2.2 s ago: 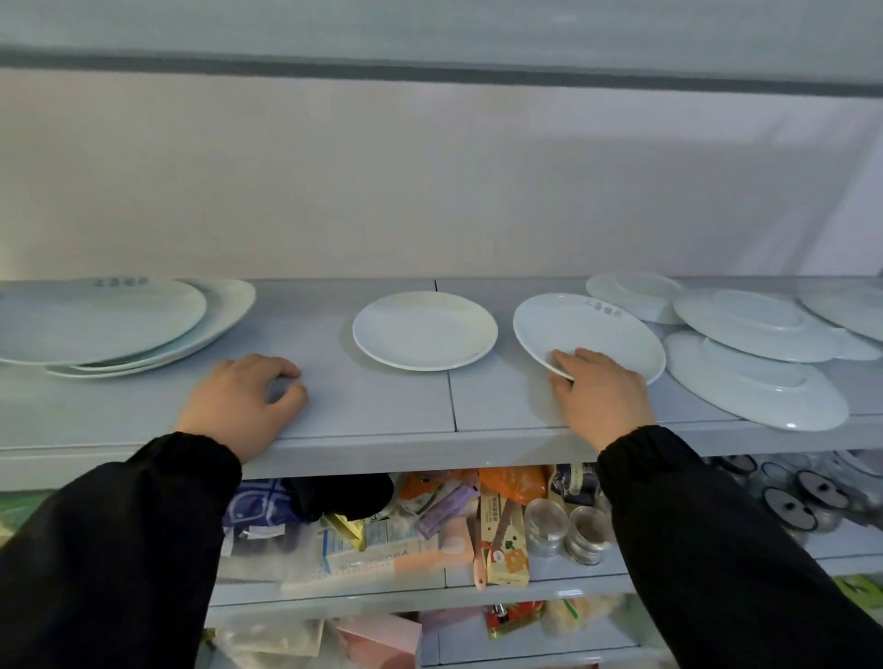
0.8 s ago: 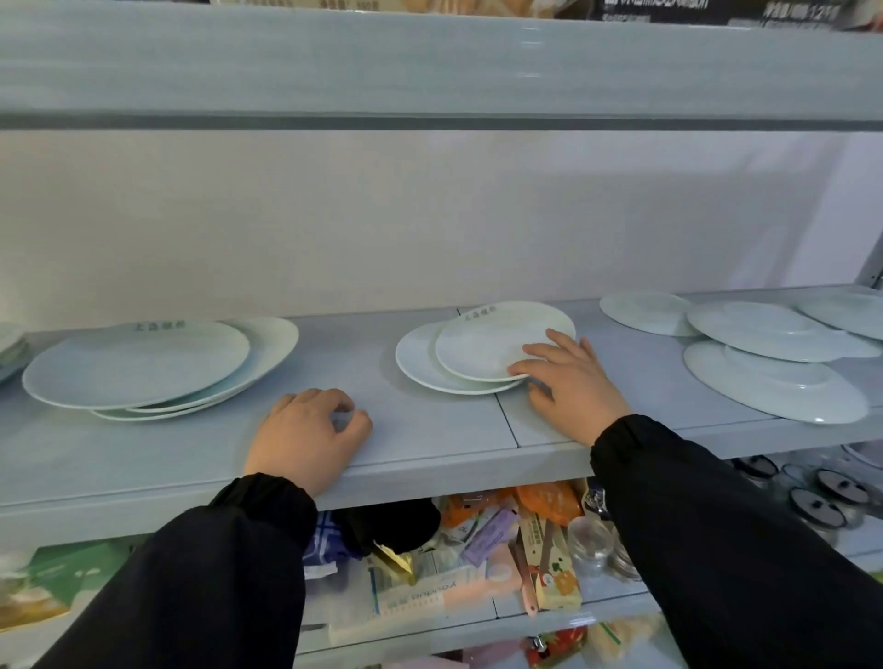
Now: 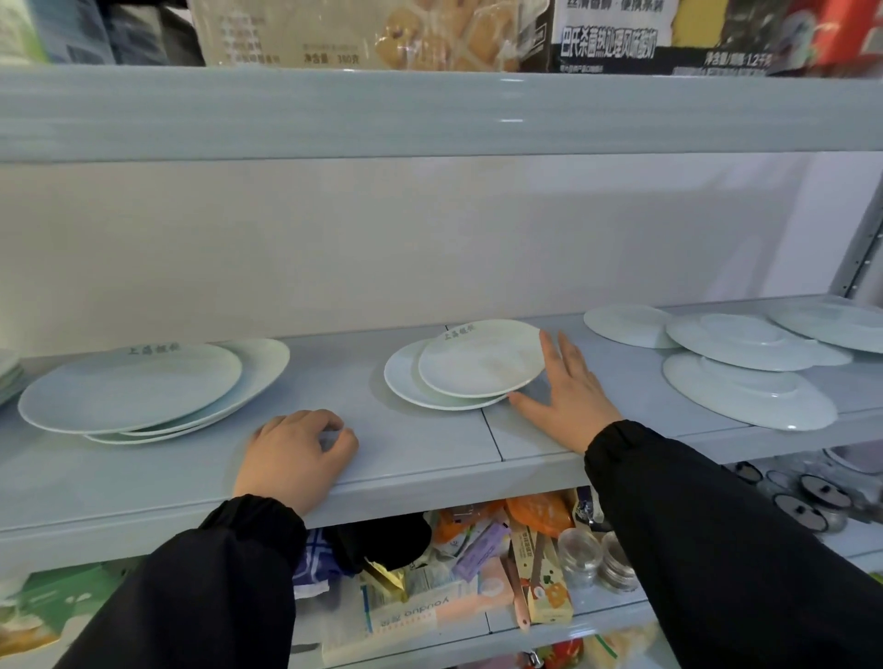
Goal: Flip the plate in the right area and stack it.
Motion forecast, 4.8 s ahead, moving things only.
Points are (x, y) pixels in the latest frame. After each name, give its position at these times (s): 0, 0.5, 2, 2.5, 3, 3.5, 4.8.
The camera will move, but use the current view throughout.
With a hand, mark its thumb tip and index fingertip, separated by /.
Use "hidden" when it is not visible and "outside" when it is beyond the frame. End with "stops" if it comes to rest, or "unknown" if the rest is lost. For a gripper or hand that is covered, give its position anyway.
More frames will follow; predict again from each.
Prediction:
white plate: (751, 393) (751, 393) (770, 394) (727, 412) (674, 425) (598, 330) (429, 363)
left hand: (344, 428)/(344, 427) (345, 433)/(345, 437) (806, 422)/(783, 358) (737, 482)/(749, 412) (685, 470)/(689, 417) (578, 342)/(572, 320) (401, 372)/(374, 350)
right hand: (511, 392)/(545, 331) (587, 405)/(589, 391) (827, 419)/(813, 352) (819, 407)/(795, 348) (788, 401)/(738, 354) (720, 380)/(689, 331) (598, 410)/(584, 398)

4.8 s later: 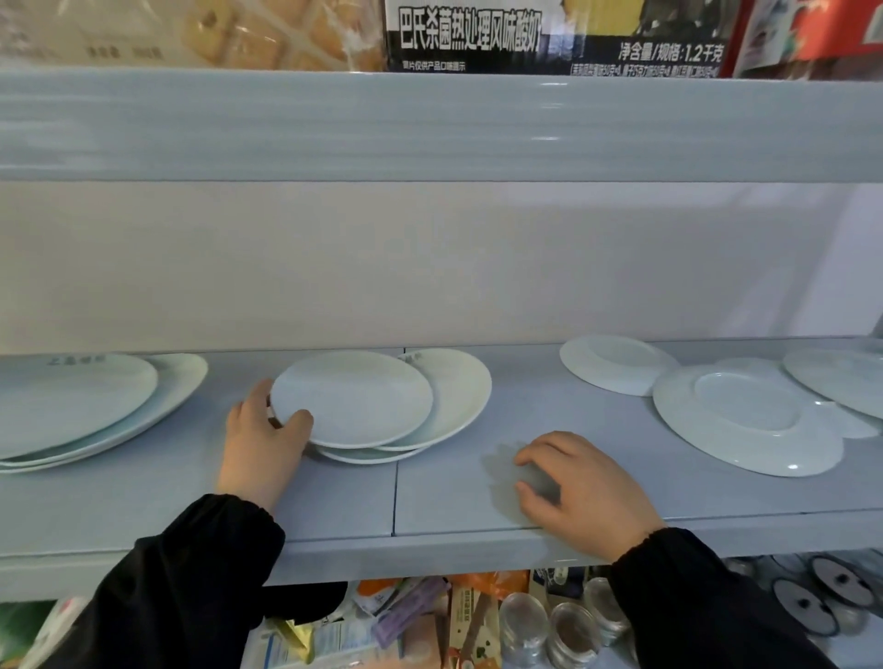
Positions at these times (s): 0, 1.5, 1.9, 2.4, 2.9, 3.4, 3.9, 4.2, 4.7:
white plate with rim lettering: (746, 418) (746, 418) (746, 418) (746, 418) (751, 417) (726, 455) (685, 476) (671, 473) (626, 366)
left hand: (303, 414)/(284, 383) (282, 410)/(254, 365) (559, 479)/(564, 438) (602, 478)/(573, 439) (593, 472)/(565, 436) (593, 471)/(564, 433) (590, 472)/(564, 432) (588, 471)/(568, 433) (374, 421)/(373, 380)
right hand: (521, 482)/(516, 461) (622, 482)/(610, 457) (638, 477)/(629, 452) (642, 481)/(628, 453) (747, 466)/(733, 414) (739, 520)/(716, 453) (704, 543)/(700, 487) (711, 527)/(688, 474) (694, 380)/(675, 349)

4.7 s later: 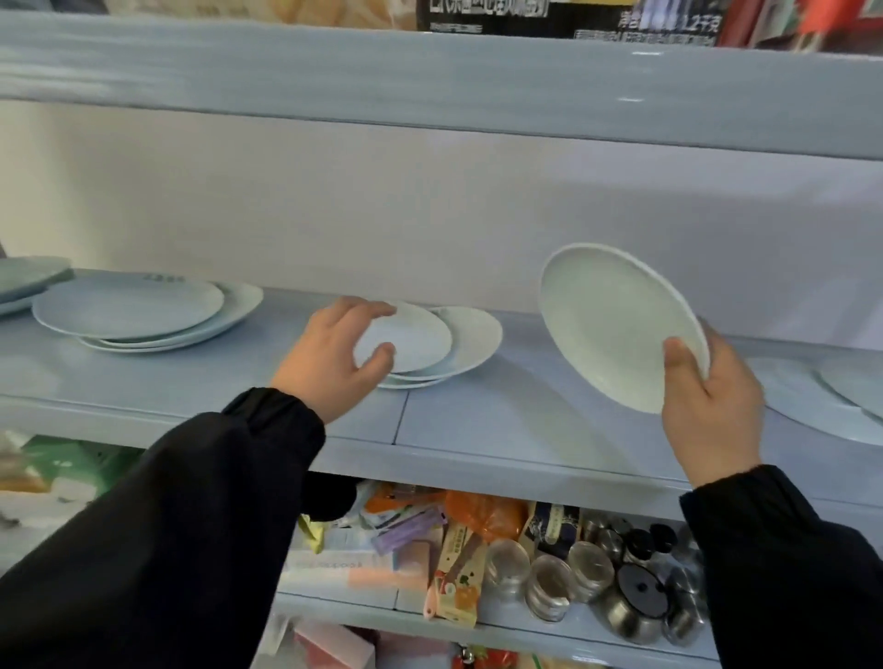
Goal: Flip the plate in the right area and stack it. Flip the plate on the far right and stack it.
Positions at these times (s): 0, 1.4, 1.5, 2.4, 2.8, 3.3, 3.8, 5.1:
white plate with rim lettering: (622, 328) (423, 333) stops
white plate with rim lettering: (637, 342) (637, 342) (637, 342) (637, 342) (637, 342) (637, 342) (637, 342) (646, 429)
left hand: (386, 343)/(390, 310) (273, 378)/(277, 353) (273, 379)/(277, 353) (297, 375)/(302, 350) (461, 374)/(463, 349) (618, 418)/(608, 393) (682, 382)/(671, 351) (625, 491)/(642, 435)
right hand: (677, 341)/(666, 314) (464, 337)/(467, 306) (456, 333)/(466, 306) (548, 413)/(555, 370) (660, 431)/(665, 385) (760, 437)/(760, 399) (771, 440)/(758, 400) (790, 432)/(773, 393)

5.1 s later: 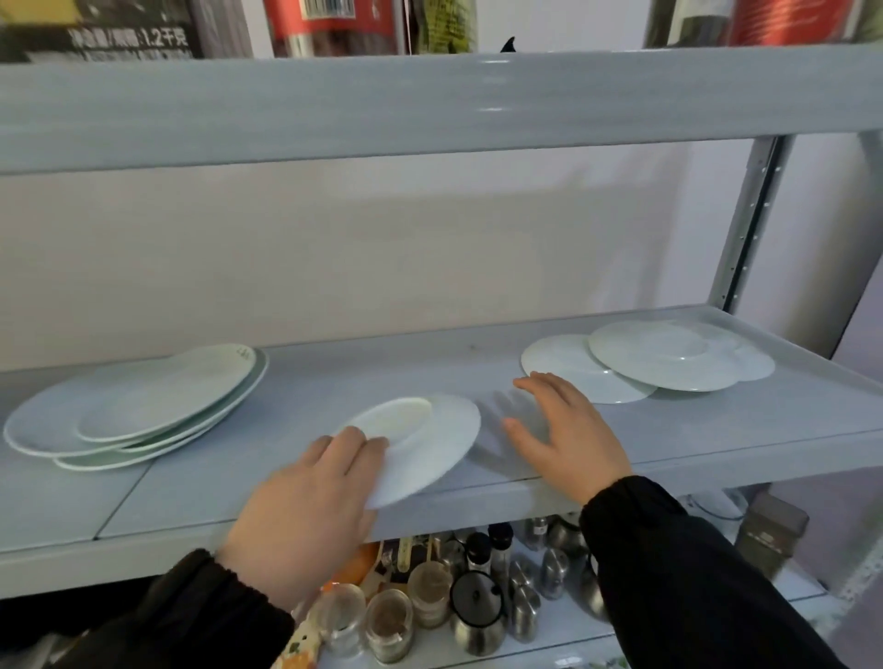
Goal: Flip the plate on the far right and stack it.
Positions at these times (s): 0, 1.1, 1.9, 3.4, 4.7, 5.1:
white plate with rim lettering: (403, 444) (437, 385) (389, 385) stops
white plate with rim lettering: (665, 355) (665, 355) (665, 355) (615, 284) (470, 375) (470, 375)
left hand: (361, 522)/(373, 457) (387, 374)/(374, 343) (359, 399)/(367, 387) (358, 397)/(366, 385) (349, 393)/(363, 376) (348, 390)/(362, 375)
right hand: (511, 418)/(516, 379) (509, 420)/(515, 383) (508, 421)/(514, 398) (671, 297)/(663, 256) (519, 366)/(539, 344) (578, 361)/(593, 325)

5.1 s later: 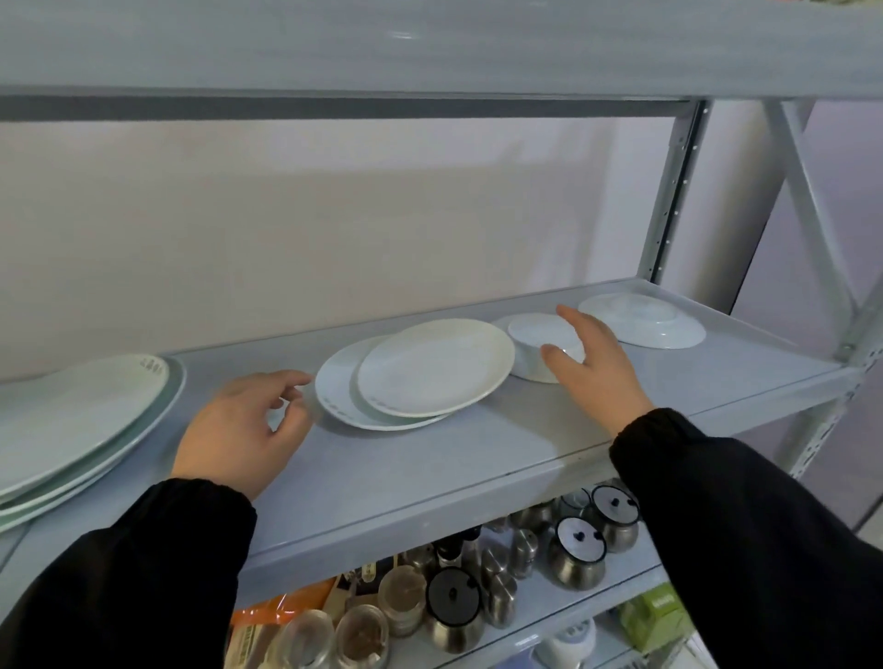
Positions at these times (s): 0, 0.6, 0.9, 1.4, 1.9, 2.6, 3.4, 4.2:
white plate with rim lettering: (538, 345) (549, 345) (555, 343) (565, 356) (570, 390) (585, 389) (564, 394) (584, 391)
left hand: (297, 400)/(313, 380) (306, 407)/(317, 387) (303, 411)/(318, 390) (301, 412)/(317, 391) (298, 408)/(311, 395) (299, 412)/(310, 407) (300, 411)/(304, 420) (631, 453)/(552, 368)
right hand: (548, 343)/(558, 305) (540, 392)/(552, 328) (535, 393)/(547, 331) (541, 387)/(549, 351) (564, 441)/(568, 393) (603, 476)/(604, 388) (586, 483)/(584, 398) (616, 464)/(599, 369)

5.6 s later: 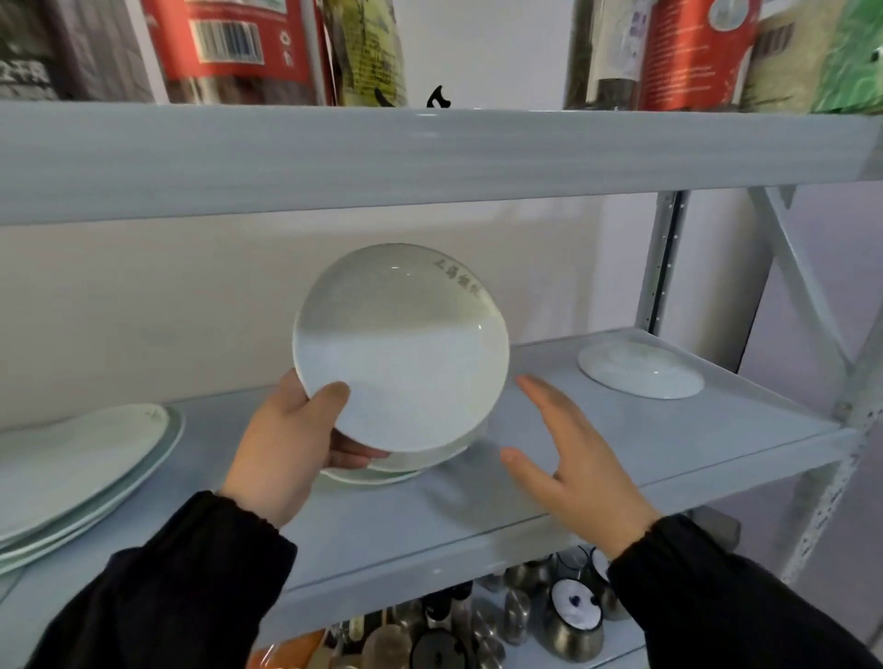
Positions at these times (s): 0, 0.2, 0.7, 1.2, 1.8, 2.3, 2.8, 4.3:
white plate with rim lettering: (400, 348) (336, 350) (337, 415) (355, 418) stops
white plate with rim lettering: (640, 368) (640, 368) (640, 368) (640, 368) (640, 368) (640, 368) (640, 368) (623, 510)
left hand: (340, 385)/(349, 362) (285, 388)/(295, 375) (290, 422)/(298, 433) (299, 429)/(278, 407) (314, 454)/(341, 430) (346, 501)/(379, 483) (543, 488)/(566, 472) (536, 482)/(544, 476)
right hand: (506, 450)/(517, 373) (454, 492)/(454, 421) (463, 483)/(466, 419) (463, 473)/(477, 408) (463, 451)/(489, 403) (472, 447)/(497, 405) (611, 432)/(619, 387) (652, 490)/(638, 459)

